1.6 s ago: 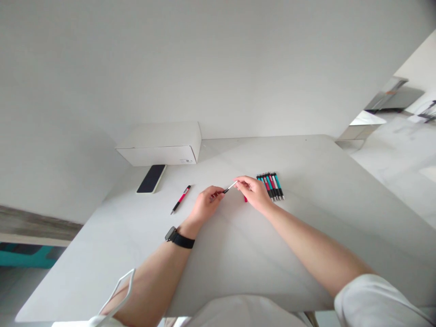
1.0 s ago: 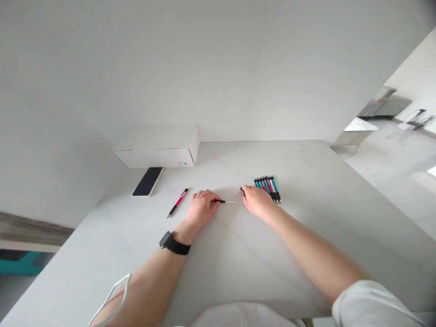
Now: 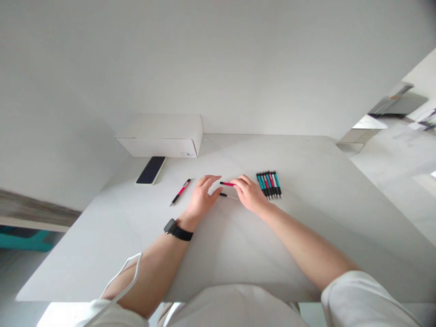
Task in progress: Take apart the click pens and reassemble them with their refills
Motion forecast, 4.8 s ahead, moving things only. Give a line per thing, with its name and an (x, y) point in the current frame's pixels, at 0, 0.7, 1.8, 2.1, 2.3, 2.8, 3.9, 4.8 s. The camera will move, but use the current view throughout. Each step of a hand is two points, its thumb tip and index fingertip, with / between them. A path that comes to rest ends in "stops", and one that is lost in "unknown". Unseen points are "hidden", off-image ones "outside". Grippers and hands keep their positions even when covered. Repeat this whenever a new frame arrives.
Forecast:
pink click pen (barrel): (228, 184) (219, 178) (228, 187) (230, 186) (243, 176) (243, 181) (232, 189) (231, 189)
black pen grip section: (223, 194) (223, 194) (223, 194) (223, 194) (220, 194) (215, 184) (221, 189) (225, 189)
white pen refill: (232, 197) (232, 197) (232, 197) (232, 197) (232, 198) (228, 182) hidden hidden
left hand: (219, 188)/(221, 178) (218, 185)/(219, 183) (223, 191)/(225, 189) (225, 193)/(226, 188) (221, 197)/(223, 189) (214, 186)/(216, 184) (222, 191)/(224, 190) (220, 190)/(221, 193)
right hand: (236, 186)/(228, 183) (241, 186)/(238, 182) (236, 183)/(231, 181) (232, 186)/(230, 182) (245, 175)/(243, 174) (242, 182)/(239, 180) (235, 191)/(231, 189) (235, 190)/(232, 189)

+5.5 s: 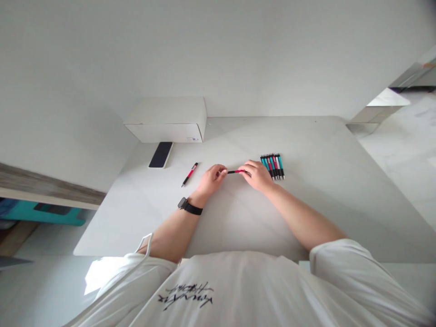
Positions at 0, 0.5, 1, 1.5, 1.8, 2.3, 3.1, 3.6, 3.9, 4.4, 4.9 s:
pink click pen (barrel): (238, 172) (237, 171) (238, 172) (238, 173) (237, 174) (238, 168) (258, 160) (258, 161) (268, 154) (293, 153) (287, 166)
black pen grip section: (231, 172) (231, 171) (231, 172) (231, 173) (229, 173) (228, 170) (251, 170) (251, 172) (261, 165) (291, 163) (287, 173)
right hand: (241, 173)/(238, 171) (240, 173)/(238, 171) (240, 173)/(237, 172) (240, 173)/(237, 173) (239, 174)/(237, 174) (244, 167)/(243, 165) (261, 152)/(260, 148) (260, 153)/(259, 148) (270, 145)/(270, 140) (289, 147)/(291, 141) (284, 158)/(283, 156)

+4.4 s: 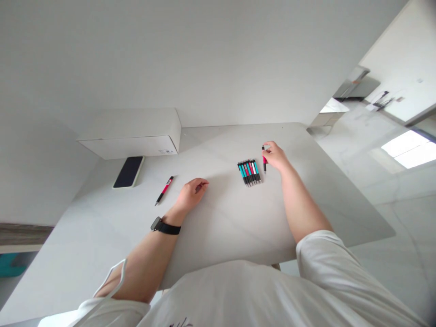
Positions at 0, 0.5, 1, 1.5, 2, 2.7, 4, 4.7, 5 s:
pink click pen (barrel): (264, 159) (261, 170) (255, 171) stops
black pen grip section: (265, 167) (264, 177) hidden hidden hidden hidden hidden hidden hidden
pink click pen (barrel): (165, 190) (165, 190) (169, 181) (203, 193) (208, 208) (211, 180) (215, 177) stops
left hand: (206, 186)/(208, 186) (206, 186)/(208, 185) (169, 185)/(164, 173) (195, 185)/(202, 175) (205, 210)/(202, 210) (208, 181)/(207, 181) (209, 179)/(209, 178) stops
right hand: (261, 152)/(263, 147) (259, 163)/(258, 161) (256, 158)/(254, 156) (213, 185)/(209, 178) (214, 185)/(212, 187) (219, 176)/(217, 179) stops

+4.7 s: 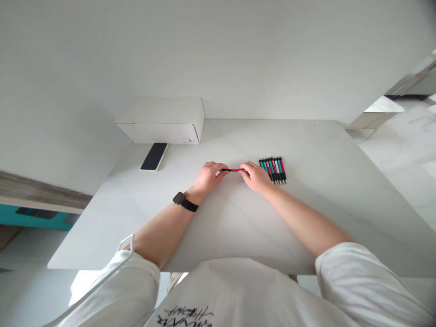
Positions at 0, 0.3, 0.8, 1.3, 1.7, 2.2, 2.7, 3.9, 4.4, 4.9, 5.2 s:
pink click pen (barrel): (236, 170) (235, 171) (237, 171) (239, 169) (251, 160) (250, 170) (256, 169) (251, 179) stops
black pen grip section: (225, 170) (225, 170) (226, 170) (227, 172) (224, 174) (223, 170) (223, 170) (221, 166) stops
white pen refill: hidden hidden hidden hidden (234, 165) (232, 161) (233, 161) (237, 165) (242, 160) (239, 177) (237, 178)
right hand: (241, 171)/(239, 171) (240, 173)/(238, 171) (240, 173)/(238, 170) (242, 170)/(241, 167) (253, 156)/(254, 156) (251, 167)/(250, 165) (255, 163)/(254, 160) (247, 165)/(245, 167) (255, 155)/(252, 156) (235, 164)/(242, 168) (233, 162)/(236, 163)

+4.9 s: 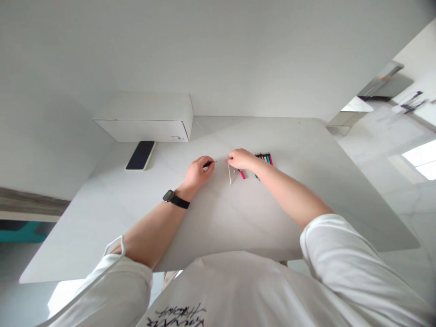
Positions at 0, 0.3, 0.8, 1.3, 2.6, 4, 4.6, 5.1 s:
black pen grip section: (208, 163) (210, 164) (209, 162) (208, 162) (218, 160) (220, 154) (221, 154) (220, 158)
small pen spring: hidden (218, 162) (218, 160) (223, 174) stops
silver pen tip cone: hidden hidden hidden hidden (212, 161) (207, 158) (209, 171) (210, 175)
left hand: (213, 164)/(214, 164) (214, 164)/(216, 165) (214, 164)/(215, 163) (214, 163)/(215, 162) (211, 161)/(212, 166) (208, 158)/(205, 169) (210, 171)/(204, 178) (208, 166)/(200, 174)
right hand: (226, 162)/(232, 165) (223, 159)/(226, 161) (223, 160)/(222, 161) (226, 172)/(225, 174) (224, 157)/(225, 163) (226, 155)/(226, 154) stops

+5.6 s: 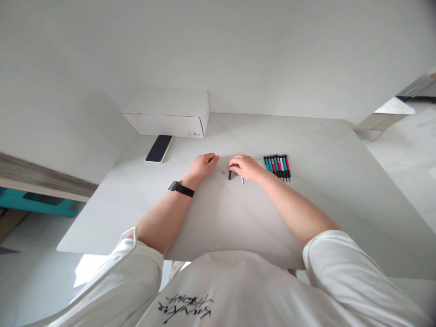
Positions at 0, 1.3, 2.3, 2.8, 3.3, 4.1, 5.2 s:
black pen grip section: (230, 174) (229, 172) (229, 172) (229, 172) (228, 168) (237, 163) (236, 162)
silver pen tip cone: (223, 172) (223, 172) (224, 172) (216, 153) (216, 152) (230, 163) (229, 162)
left hand: (219, 157)/(214, 166) (215, 153)/(215, 160) (223, 175)/(225, 170) (215, 153)/(218, 153) (217, 150)/(216, 152) (232, 164)/(230, 162) (230, 163)/(228, 165)
right hand: (231, 168)/(230, 170) (246, 182)/(253, 194) (246, 182)/(250, 192) (244, 164)/(242, 166) (234, 166)/(231, 168) (245, 164)/(242, 163) (243, 165)/(242, 166)

